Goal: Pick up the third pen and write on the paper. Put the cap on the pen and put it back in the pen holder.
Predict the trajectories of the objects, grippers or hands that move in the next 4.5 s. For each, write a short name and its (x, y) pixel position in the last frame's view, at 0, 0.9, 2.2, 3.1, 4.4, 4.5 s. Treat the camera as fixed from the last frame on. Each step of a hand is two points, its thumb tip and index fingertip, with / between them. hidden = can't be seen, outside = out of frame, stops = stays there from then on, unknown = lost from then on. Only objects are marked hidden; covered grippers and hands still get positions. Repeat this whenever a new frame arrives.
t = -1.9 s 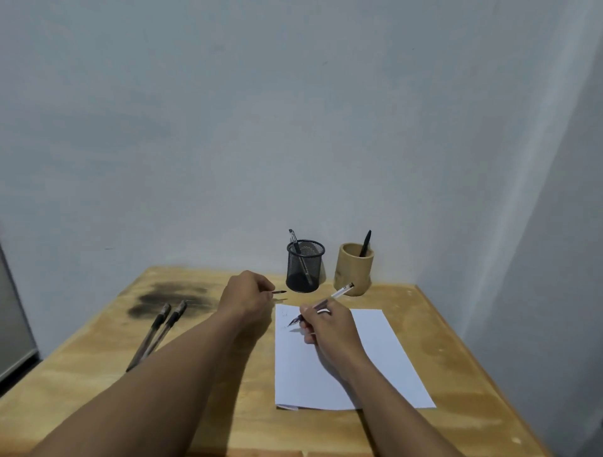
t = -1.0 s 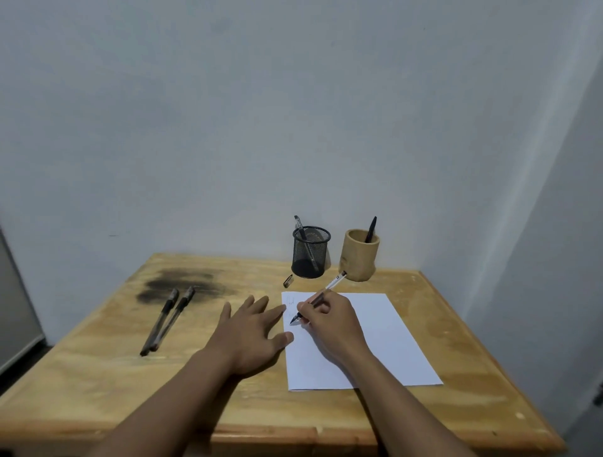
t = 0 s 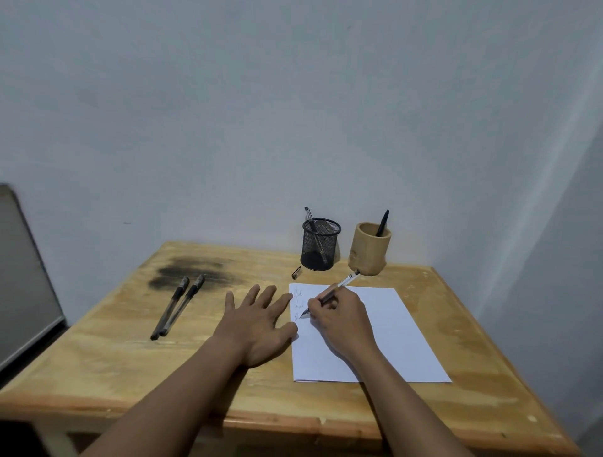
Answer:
clear pen with black grip: (331, 293) (335, 293) (357, 268) (355, 256) (326, 216) (326, 219)
clear pen cap with black clip: (297, 273) (297, 273) (308, 262) (318, 258) (325, 196) (325, 199)
left hand: (293, 323)/(290, 288) (293, 323)/(291, 288) (302, 266)/(304, 266) (313, 258)/(313, 262) (325, 252)/(313, 235) (324, 253)/(313, 236)
right hand: (314, 299)/(313, 303) (317, 300)/(319, 305) (340, 261)/(338, 266) (347, 253)/(344, 254) (325, 218)/(326, 219) (324, 219)/(328, 223)

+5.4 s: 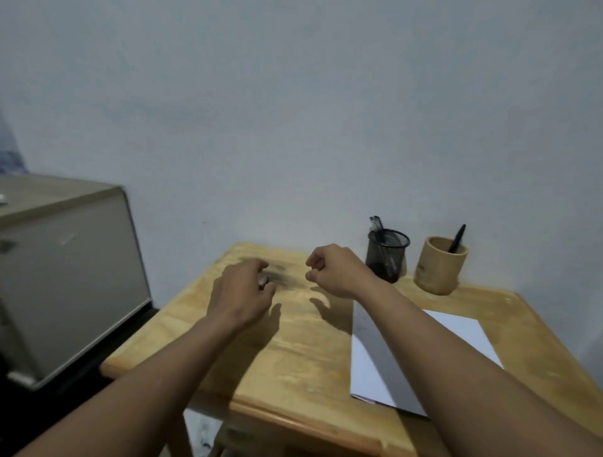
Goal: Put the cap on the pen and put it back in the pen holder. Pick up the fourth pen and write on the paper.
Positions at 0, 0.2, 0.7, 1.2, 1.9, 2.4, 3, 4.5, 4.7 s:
clear pen with black grip: (255, 296) (255, 296) (246, 305) (272, 289) (384, 272) (392, 274) (412, 282) (393, 324) (396, 321)
clear pen cap with black clip: (262, 282) (262, 282) hidden hidden (343, 280) (354, 280) (339, 287) (359, 289) (359, 289)
left hand: (274, 281)/(267, 264) (252, 300)/(245, 284) (246, 309)/(242, 303) (265, 288)/(251, 261) (342, 279)/(342, 284) (350, 276)/(352, 286) (334, 280)/(337, 286) (349, 346)/(350, 312) (349, 346)/(351, 313)
right hand: (308, 274)/(308, 266) (273, 292)/(268, 284) (259, 294)/(249, 293) (285, 289)/(278, 288) (355, 272)/(348, 277) (367, 269)/(361, 275) (389, 281)/(387, 288) (369, 327)/(370, 340) (372, 321)/(371, 336)

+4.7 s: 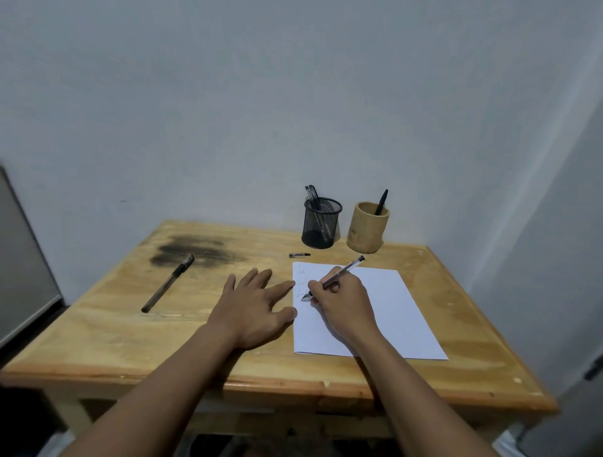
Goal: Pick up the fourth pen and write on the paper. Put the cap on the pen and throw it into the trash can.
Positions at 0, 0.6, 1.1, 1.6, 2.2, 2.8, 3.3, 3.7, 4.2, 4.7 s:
clear pen with black grip: (334, 278) (337, 280) (340, 279) (346, 274) (356, 250) (379, 245) (380, 240) (381, 237) (394, 231) (418, 254)
clear pen cap with black clip: (300, 254) (300, 254) (300, 254) (300, 254) (301, 249) (323, 239) (340, 243) (341, 241) (357, 235) (389, 245)
left hand: (293, 307)/(293, 277) (295, 306)/(294, 277) (294, 306)/(295, 277) (290, 259)/(286, 255) (292, 253)/(295, 251) (316, 239)/(322, 237) (332, 241)/(337, 242) (333, 240)/(343, 241) (353, 236)/(356, 237) (389, 245)/(388, 238)
right hand: (312, 281)/(313, 294) (317, 284)/(318, 294) (320, 284)/(321, 295) (324, 273)/(326, 286) (337, 240)/(331, 252) (360, 236)/(352, 242) (357, 232)/(353, 238) (353, 232)/(350, 238) (397, 232)/(401, 227) (427, 253)/(421, 254)

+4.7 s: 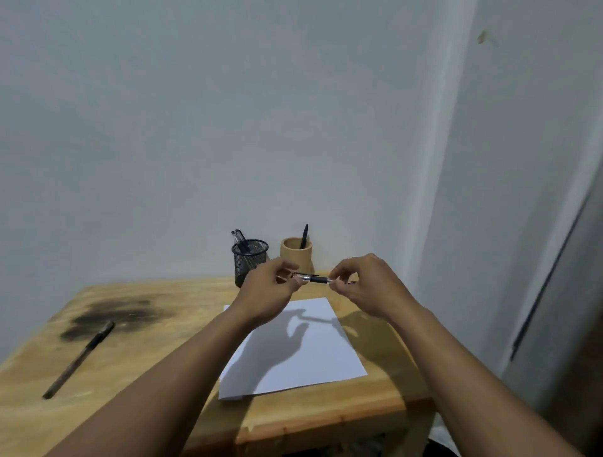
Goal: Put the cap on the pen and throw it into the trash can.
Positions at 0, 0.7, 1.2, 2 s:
clear pen with black grip: (326, 281) (461, 360) (446, 440) hidden
clear pen cap with black clip: (301, 277) (436, 346) (428, 429) hidden
left hand: (300, 277)/(300, 270) (408, 330)/(387, 305) (413, 333)/(388, 307) (412, 342)/(389, 315)
right hand: (333, 279)/(329, 280) (467, 364)/(463, 362) (449, 442)/(441, 442) (454, 433)/(460, 425)

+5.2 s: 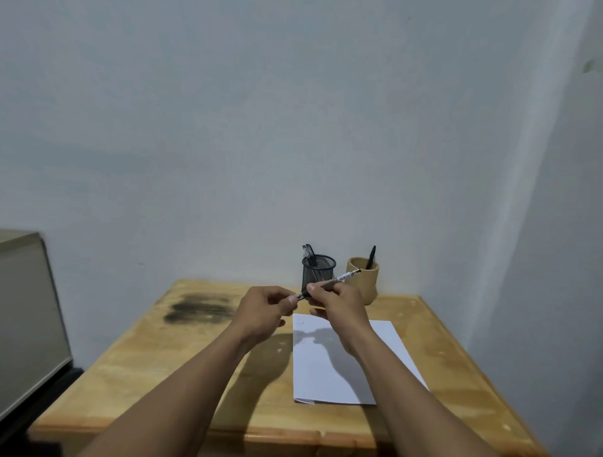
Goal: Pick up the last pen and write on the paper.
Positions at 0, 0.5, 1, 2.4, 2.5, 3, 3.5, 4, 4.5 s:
clear pen with black grip: (329, 285) (330, 288) (331, 288) (331, 313) (330, 313) (326, 304) (330, 329) stops
clear pen cap with black clip: (299, 298) (299, 301) (299, 300) (295, 307) stops
left hand: (293, 297)/(297, 302) (294, 301)/(300, 309) (295, 299)/(301, 309) (288, 307)/(292, 305) (292, 309)/(296, 307) (287, 342)/(285, 324) (295, 365)/(295, 337) stops
right hand: (310, 286)/(309, 290) (313, 290)/(310, 293) (315, 289)/(312, 293) (317, 311)/(315, 317) (317, 310)/(315, 316) (313, 303)/(312, 310) (311, 332)/(311, 343) (310, 339)/(312, 347) (313, 337)/(314, 342)

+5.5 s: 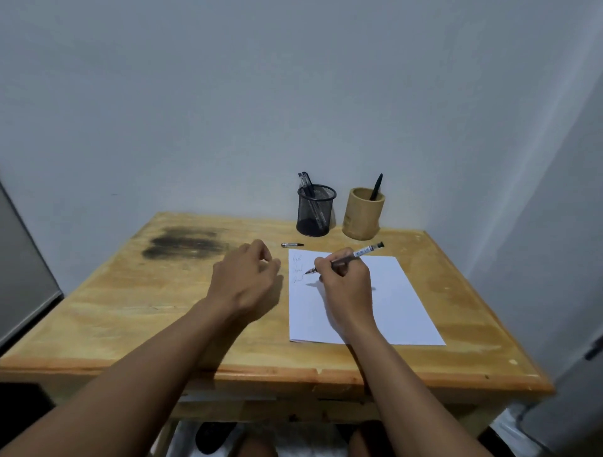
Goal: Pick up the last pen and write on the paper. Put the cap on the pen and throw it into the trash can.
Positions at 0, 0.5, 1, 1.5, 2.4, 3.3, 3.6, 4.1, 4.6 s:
clear pen with black grip: (345, 259) (339, 261) (358, 236) (385, 224) (378, 226) (436, 234) (539, 287) (524, 390) (487, 434)
clear pen cap with black clip: (292, 245) (290, 241) (299, 231) (317, 219) (337, 227) (404, 222) (498, 272) (498, 371) hidden
left hand: (279, 261)/(272, 262) (285, 240)/(288, 239) (292, 236)/(296, 233) (307, 217)/(315, 213) (326, 227)/(337, 225) (403, 223)/(395, 211) (491, 279)/(469, 252) (496, 305)/(464, 276) (496, 310)/(459, 287)
right hand: (320, 259)/(323, 266) (320, 255)/(316, 267) (344, 227)/(337, 233) (369, 213)/(363, 219) (355, 218)/(349, 226) (445, 240)/(441, 238) (544, 294)/(542, 292) (527, 398)/(524, 395) (483, 428)/(480, 427)

